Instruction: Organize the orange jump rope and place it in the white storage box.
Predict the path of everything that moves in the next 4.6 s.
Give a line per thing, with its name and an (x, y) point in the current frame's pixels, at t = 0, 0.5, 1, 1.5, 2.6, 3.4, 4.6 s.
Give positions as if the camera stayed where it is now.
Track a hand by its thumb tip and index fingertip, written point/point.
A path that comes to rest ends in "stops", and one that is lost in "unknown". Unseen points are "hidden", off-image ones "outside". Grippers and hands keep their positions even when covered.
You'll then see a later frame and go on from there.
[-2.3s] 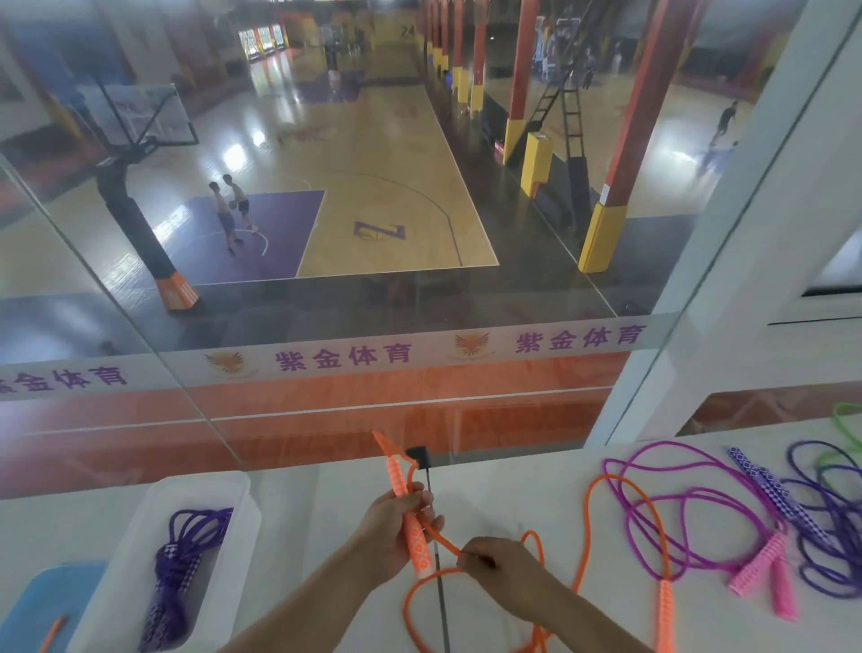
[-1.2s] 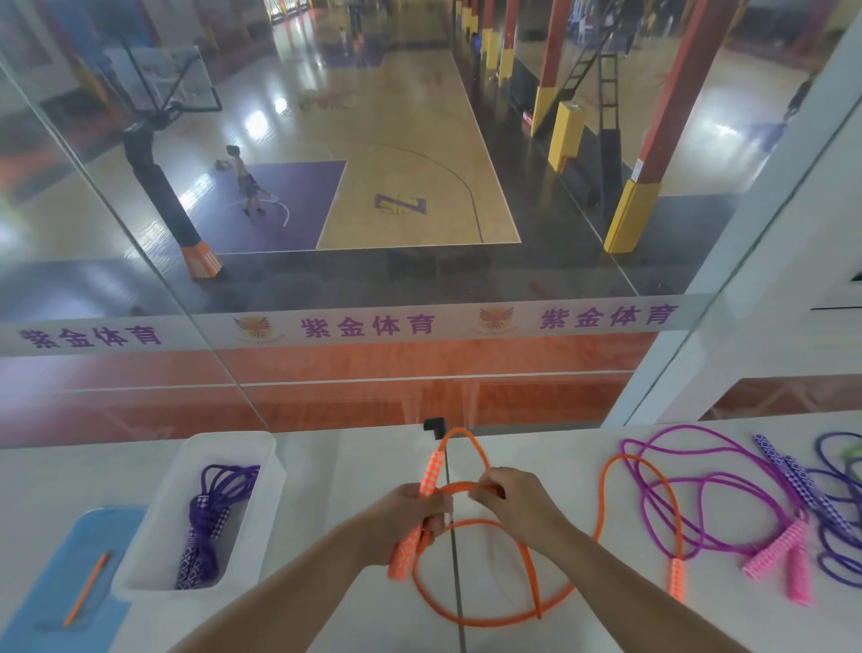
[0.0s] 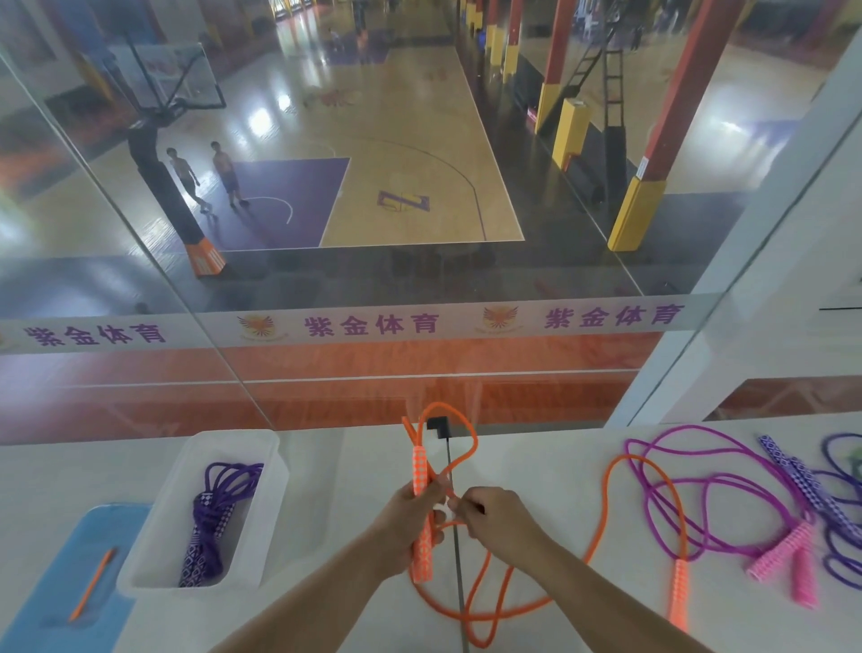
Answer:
orange jump rope: (451, 518) (446, 526) (459, 509) (439, 488) (443, 478) (441, 499) (406, 488)
left hand: (442, 475)/(447, 491) (418, 460)/(415, 476) (458, 501)/(448, 515) (397, 444)/(391, 458) (457, 476)/(457, 493) (449, 527)/(443, 528) (389, 428)/(384, 441)
right hand: (455, 498)/(464, 525) (467, 509)/(464, 521) (472, 477)/(482, 491) (501, 485)/(488, 500) (454, 480)/(458, 509) (505, 443)/(507, 465) (471, 515)/(464, 531)

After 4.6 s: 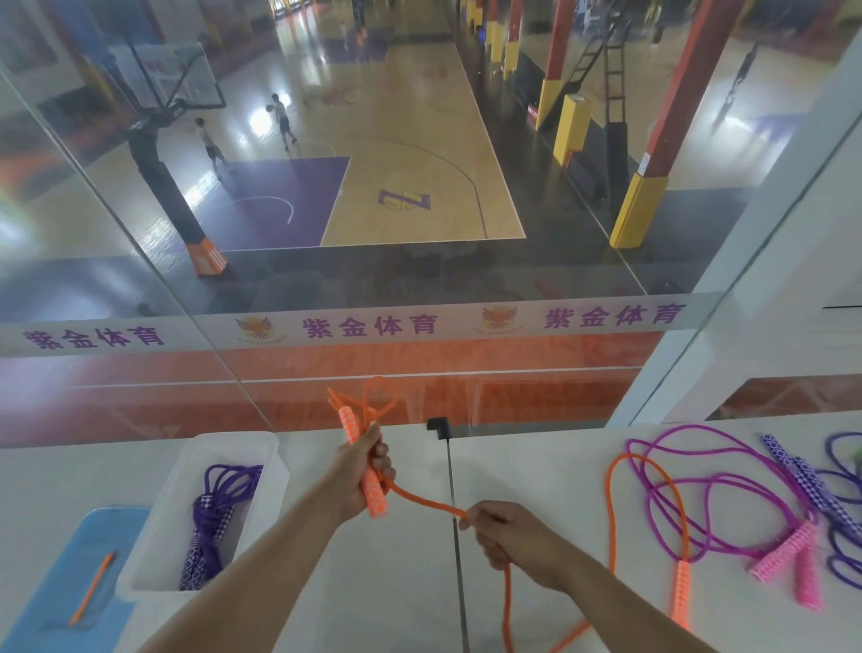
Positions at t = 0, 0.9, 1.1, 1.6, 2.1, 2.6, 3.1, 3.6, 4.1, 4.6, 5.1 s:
orange jump rope: (404, 491) (382, 463) (363, 456) (433, 490) (397, 481) (402, 490) (427, 504) (354, 456) (435, 469) (420, 471) (418, 476)
left hand: (387, 431)/(382, 444) (377, 458)/(373, 464) (359, 442)/(354, 450) (446, 487)/(448, 500) (401, 454)/(416, 462) (424, 480)/(418, 485) (449, 518)/(443, 525) (364, 437)/(362, 447) (454, 471)/(462, 482) (429, 452)/(435, 462) (393, 493)/(387, 492)
right hand: (470, 518)/(463, 534) (524, 462)/(525, 477) (540, 471)/(527, 485) (452, 500)/(447, 519) (457, 502)/(459, 526) (471, 492)/(464, 508) (462, 468)/(466, 483) (515, 475)/(503, 487) (464, 494)/(455, 512) (465, 502)/(456, 523) (485, 497)/(494, 507)

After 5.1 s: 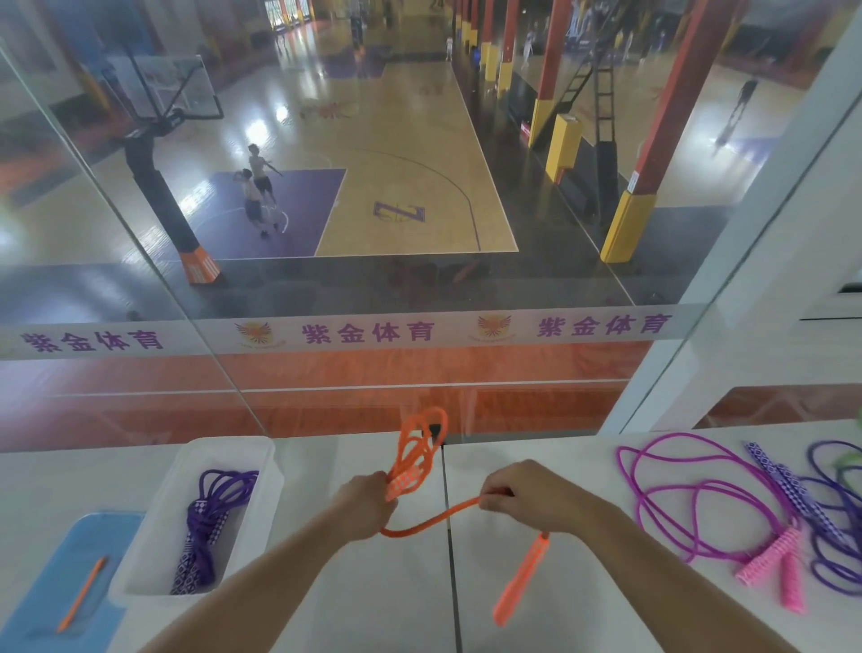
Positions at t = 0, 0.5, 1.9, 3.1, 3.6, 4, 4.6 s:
orange jump rope: (415, 478) (476, 537) (434, 482) (448, 506) (427, 536) (406, 589) (431, 538)
left hand: (390, 495)/(383, 495) (416, 556)/(422, 541) (439, 505)/(440, 513) (465, 529)/(459, 535) (403, 566)/(404, 575) (368, 600)/(377, 614) (425, 565)/(432, 565)
right hand: (481, 497)/(488, 507) (478, 482)/(477, 488) (485, 513)/(481, 526) (471, 520)/(487, 533) (513, 504)/(515, 496) (531, 507)/(548, 513) (535, 564)/(543, 568)

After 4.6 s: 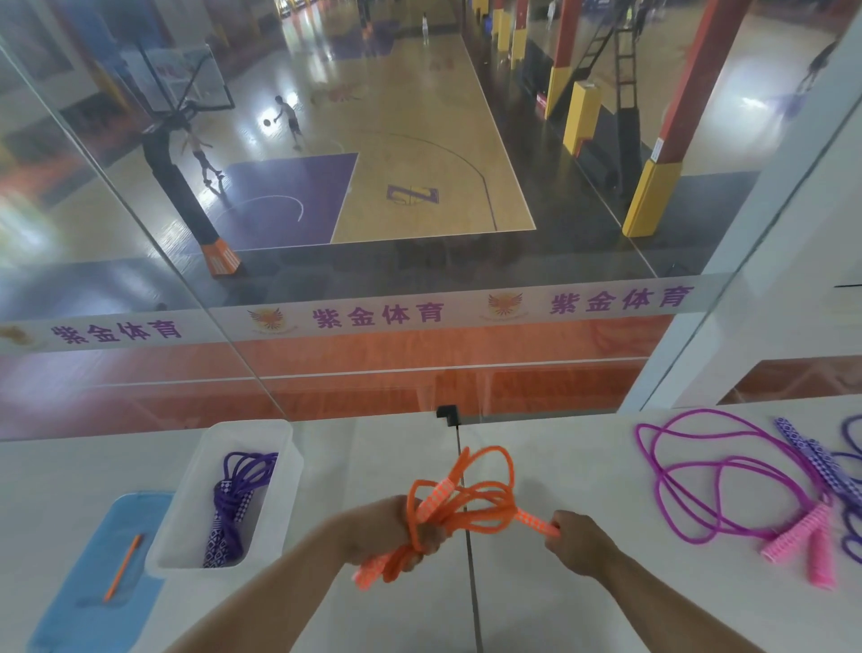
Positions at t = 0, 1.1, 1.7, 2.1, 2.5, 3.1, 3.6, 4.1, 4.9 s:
orange jump rope: (444, 516) (416, 501) (423, 485) (431, 476) (475, 504) (487, 540) (415, 445) (477, 438) (497, 505)
left hand: (437, 541)/(444, 541) (399, 513)/(392, 519) (431, 500)/(427, 502) (413, 503)/(403, 498) (452, 516)/(446, 517) (446, 542)/(446, 526) (406, 456)/(402, 459) (458, 479)/(454, 477) (466, 511)/(467, 501)
right hand: (550, 541)/(558, 544) (536, 464)/(541, 481) (451, 499)/(456, 464) (455, 492)/(463, 501) (475, 475)/(472, 484) (469, 484)/(479, 486) (486, 504)/(496, 522) (503, 461)/(497, 480) (480, 459)/(476, 458)

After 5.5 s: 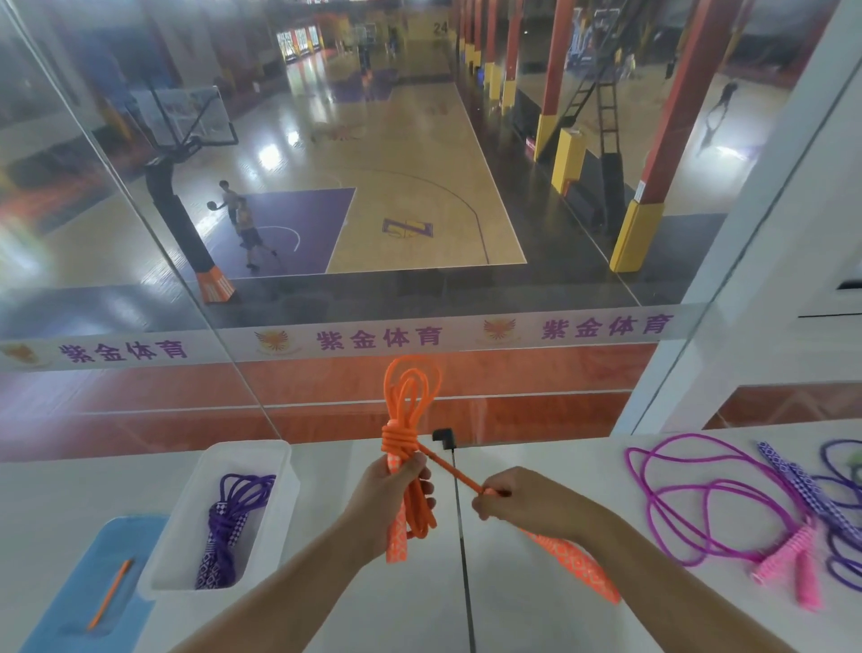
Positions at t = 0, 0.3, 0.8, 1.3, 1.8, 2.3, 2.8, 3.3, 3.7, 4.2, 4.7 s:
orange jump rope: (408, 458) (404, 464) (423, 488) (421, 495) (427, 494) (423, 492) (426, 489) (421, 485) (420, 482) (419, 475) (414, 482)
left hand: (422, 457)/(427, 476) (415, 468)/(418, 487) (435, 499)/(443, 508) (433, 507)/(435, 514) (435, 513)/(445, 514) (436, 516)/(439, 507) (429, 531)/(442, 502) (428, 528)/(433, 503) (426, 523)/(435, 505) (432, 503)/(434, 493) (437, 506)/(438, 500)
right hand: (475, 508)/(492, 523) (468, 503)/(482, 519) (460, 457)/(464, 480) (454, 457)/(456, 480) (462, 449)/(460, 469) (458, 448)/(458, 465) (462, 441)/(460, 457) (456, 452)/(458, 464) (449, 467)/(452, 472) (448, 460)/(451, 463) (440, 475)/(443, 477)

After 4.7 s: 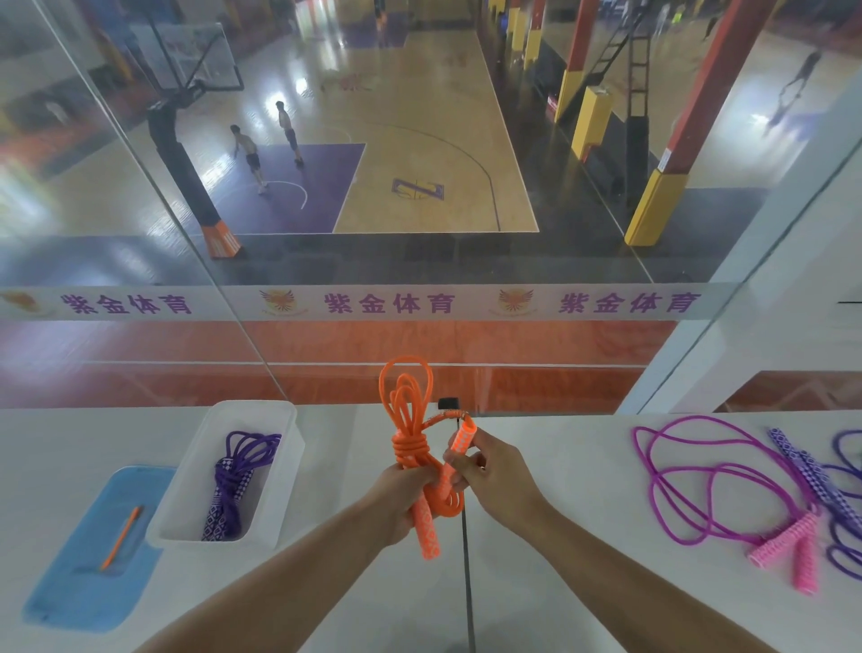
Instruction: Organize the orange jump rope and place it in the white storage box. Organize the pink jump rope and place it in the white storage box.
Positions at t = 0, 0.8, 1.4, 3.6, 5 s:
orange jump rope: (422, 454) (421, 454) (426, 466) (247, 435) (262, 447)
left hand: (443, 478)/(445, 472) (437, 483)/(443, 477) (436, 477)/(443, 481) (220, 477)/(233, 460) (317, 452)/(316, 447)
right hand: (449, 449)/(451, 451) (447, 449)/(447, 449) (444, 466)/(446, 470) (230, 458)/(234, 471) (433, 507)/(428, 509)

